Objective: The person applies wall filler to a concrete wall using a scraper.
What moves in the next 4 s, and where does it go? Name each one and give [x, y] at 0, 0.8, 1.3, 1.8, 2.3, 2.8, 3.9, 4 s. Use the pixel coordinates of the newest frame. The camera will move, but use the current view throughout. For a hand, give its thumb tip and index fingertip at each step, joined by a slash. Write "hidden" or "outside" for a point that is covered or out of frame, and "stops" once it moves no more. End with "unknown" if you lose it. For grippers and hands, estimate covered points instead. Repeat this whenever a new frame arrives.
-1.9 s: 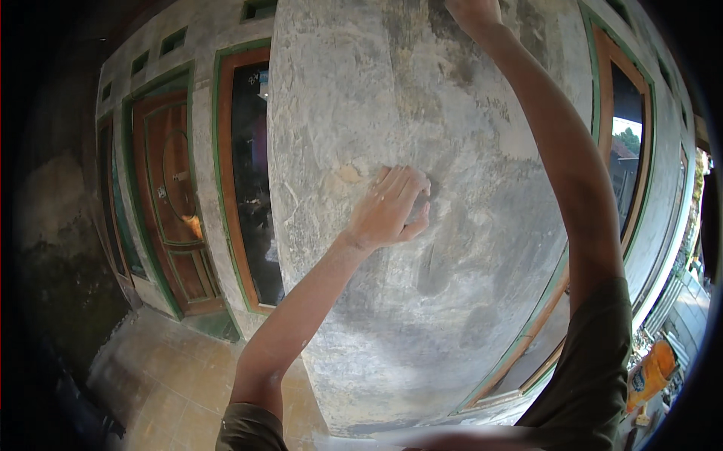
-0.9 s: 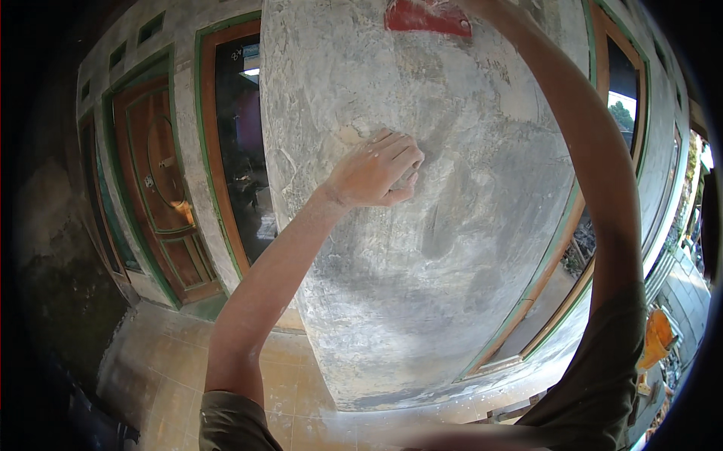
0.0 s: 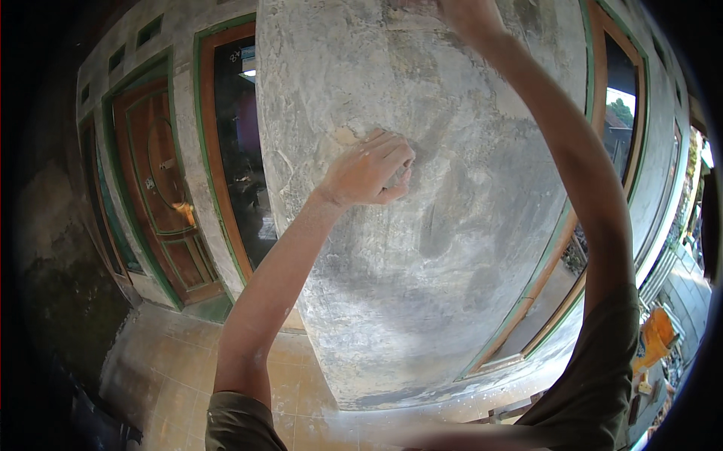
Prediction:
red plastic putty scraper: [416, 6] [527, 74] [563, 131] [588, 189] [601, 105] [603, 110] [612, 123] [617, 142]
left hand: [404, 180]/[406, 161] [433, 170]/[437, 160] [464, 167]/[469, 158] [557, 194]/[557, 189] [572, 194]/[570, 188] [574, 194]/[572, 188] stops
right hand: outside [544, 59]/[548, 63] outside [595, 193]/[591, 189] [610, 90]/[609, 87] [607, 110]/[607, 101] [624, 126]/[620, 118] [624, 151]/[620, 143]

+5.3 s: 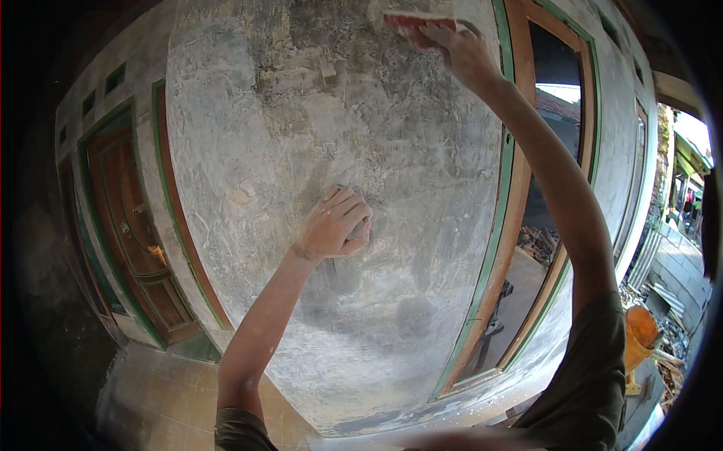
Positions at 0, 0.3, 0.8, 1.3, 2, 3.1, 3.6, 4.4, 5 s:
red plastic putty scraper: [418, 28] [437, 34] outside [407, 30] [375, 108] hidden [363, 59] [383, 13] [383, 15]
left hand: [365, 226]/[362, 219] [367, 232]/[363, 226] [370, 230]/[365, 226] [359, 234]/[350, 225] [327, 262]/[321, 259] [318, 229]/[310, 228] [316, 244]/[309, 245] [349, 245]/[339, 246] [365, 264]/[374, 250]
right hand: [444, 42]/[424, 26] [464, 21]/[449, 11] outside outside [409, 108]/[389, 102] outside [373, 49]/[379, 66] outside [416, 28]/[404, 20]

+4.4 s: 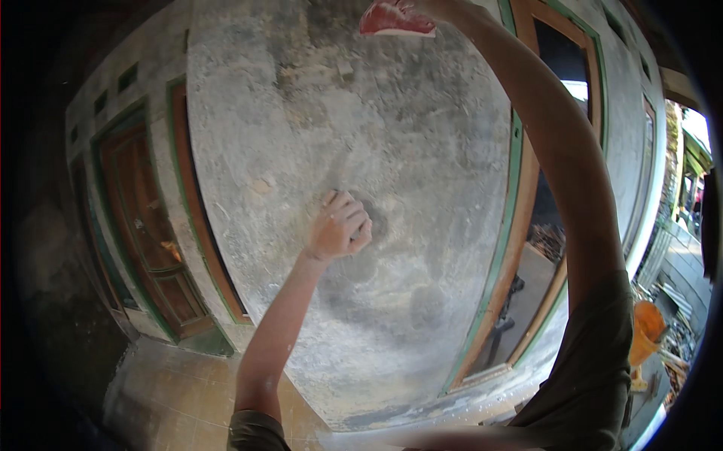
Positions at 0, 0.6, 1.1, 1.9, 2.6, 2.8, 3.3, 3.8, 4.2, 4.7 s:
red plastic putty scraper: [395, 19] [397, 23] [396, 107] [301, 65] [378, 356] [368, 377] [374, 346] [425, 198] [361, 80] [363, 151]
left hand: [370, 221]/[360, 223] [385, 235]/[393, 221] [325, 219]/[326, 176] [275, 226]/[271, 193] [317, 399]/[318, 389] [338, 418]/[343, 410] [376, 375]/[374, 359] [396, 236]/[404, 214] [334, 107]/[360, 79] [343, 174]/[363, 156]
right hand: [402, 0]/[407, 1] [424, 34]/[414, 26] [407, 107]/[428, 101] [310, 63]/[315, 51] [385, 367]/[379, 365] [387, 386]/[377, 377] [394, 365]/[376, 358] [449, 263]/[439, 238] [468, 225]/[465, 211] [459, 218]/[455, 207]

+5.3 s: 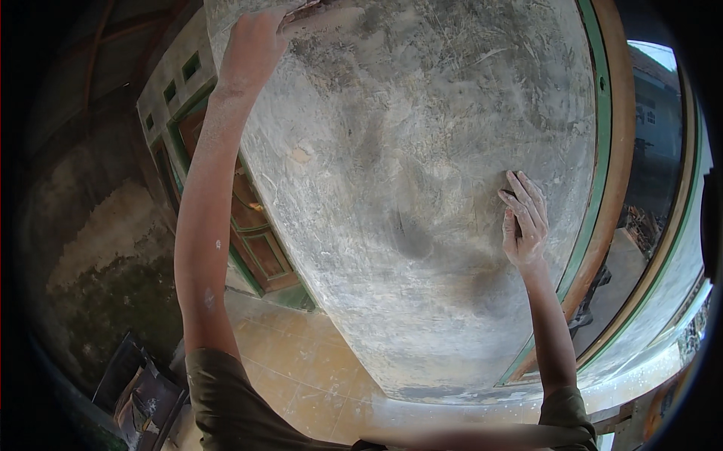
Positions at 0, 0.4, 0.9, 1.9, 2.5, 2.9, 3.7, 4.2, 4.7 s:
red plastic putty scraper: [303, 11] [345, 118] [357, 191] [378, 315] outside outside hidden hidden hidden
left hand: [271, 27]/[285, 12] [314, 134]/[339, 116] outside [338, 370]/[350, 360] outside outside unknown
right hand: [511, 206]/[503, 194] [513, 206]/[506, 194] [521, 207]/[515, 195] [387, 402]/[385, 395] outside outside unknown

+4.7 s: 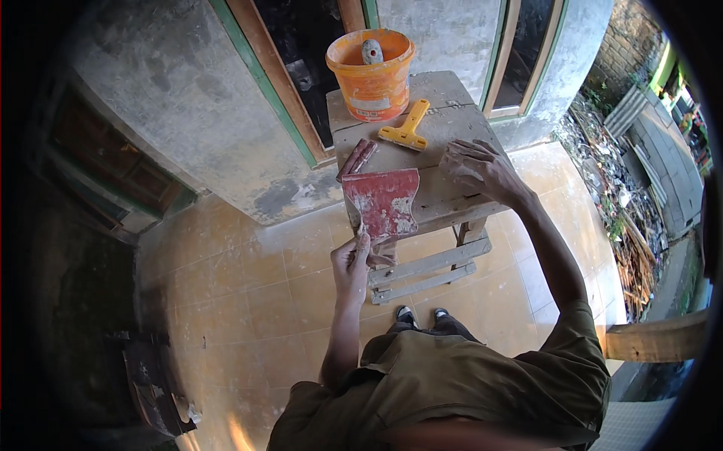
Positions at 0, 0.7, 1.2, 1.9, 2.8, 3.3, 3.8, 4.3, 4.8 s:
red plastic putty scraper: [381, 203] [439, 173] stops
yellow T-shaped scraper: [407, 131] [410, 135] [420, 139] [399, 194] [409, 214] [410, 212] [420, 209] [422, 202] [408, 204]
small gray plaster-covered scrap: [458, 167] hidden hidden hidden [459, 161] [458, 168] [446, 181] [437, 176] [456, 124]
left hand: [362, 237]/[376, 238] [433, 224]/[432, 232] [434, 231]/[430, 224] [489, 165]/[483, 157] [501, 190]/[503, 198] [499, 188]/[502, 198] [501, 189]/[500, 202] [500, 181]/[493, 182] [485, 178]/[480, 174]
right hand: [460, 174]/[448, 153] [466, 121]/[468, 123] [483, 135]/[470, 118] [510, 117]/[503, 95] [532, 148]/[526, 129] [524, 153]/[521, 137] [521, 164]/[518, 144] [528, 154]/[526, 134] [516, 117]/[501, 108]

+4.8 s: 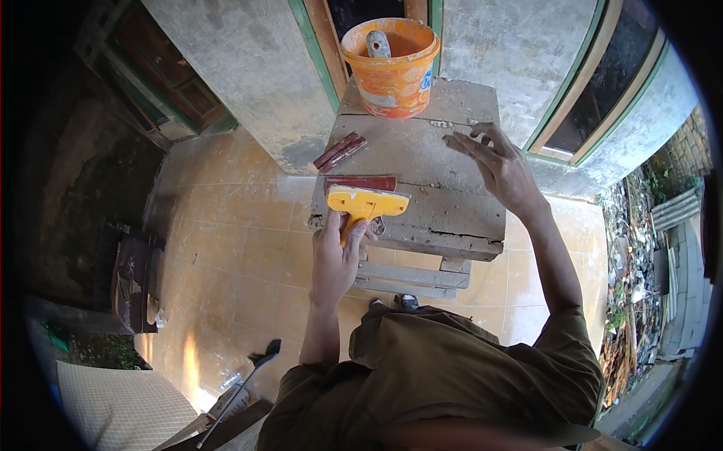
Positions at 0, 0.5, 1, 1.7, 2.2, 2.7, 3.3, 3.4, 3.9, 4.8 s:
red plastic putty scraper: [360, 184] [360, 184] [360, 184] [360, 184] [360, 184] [360, 184] [360, 184] [360, 184] [360, 184] [361, 168]
yellow T-shaped scraper: [365, 207] [400, 219] [406, 229] [399, 218] [392, 217] [378, 199] [473, 195] [476, 193] [429, 184] [409, 173]
small gray plaster-covered scrap: [459, 144] [466, 190] [443, 186] [422, 209] [448, 175] [469, 148] stops
left hand: [363, 219]/[359, 213] [379, 220]/[391, 196] [378, 220]/[400, 201] [371, 211]/[392, 191] [358, 215]/[380, 192] [391, 219]/[399, 200] [426, 274]/[425, 270] [414, 269]/[413, 266] [320, 208]/[316, 197] [345, 196]/[337, 153]
right hand: [477, 160]/[454, 142] [486, 194]/[478, 180] [477, 191]/[463, 179] [458, 214]/[437, 200] [464, 191]/[455, 175] [448, 227]/[440, 185] [479, 232]/[480, 217] [483, 228]/[484, 212] [449, 203]/[449, 186] [421, 187]/[421, 168]

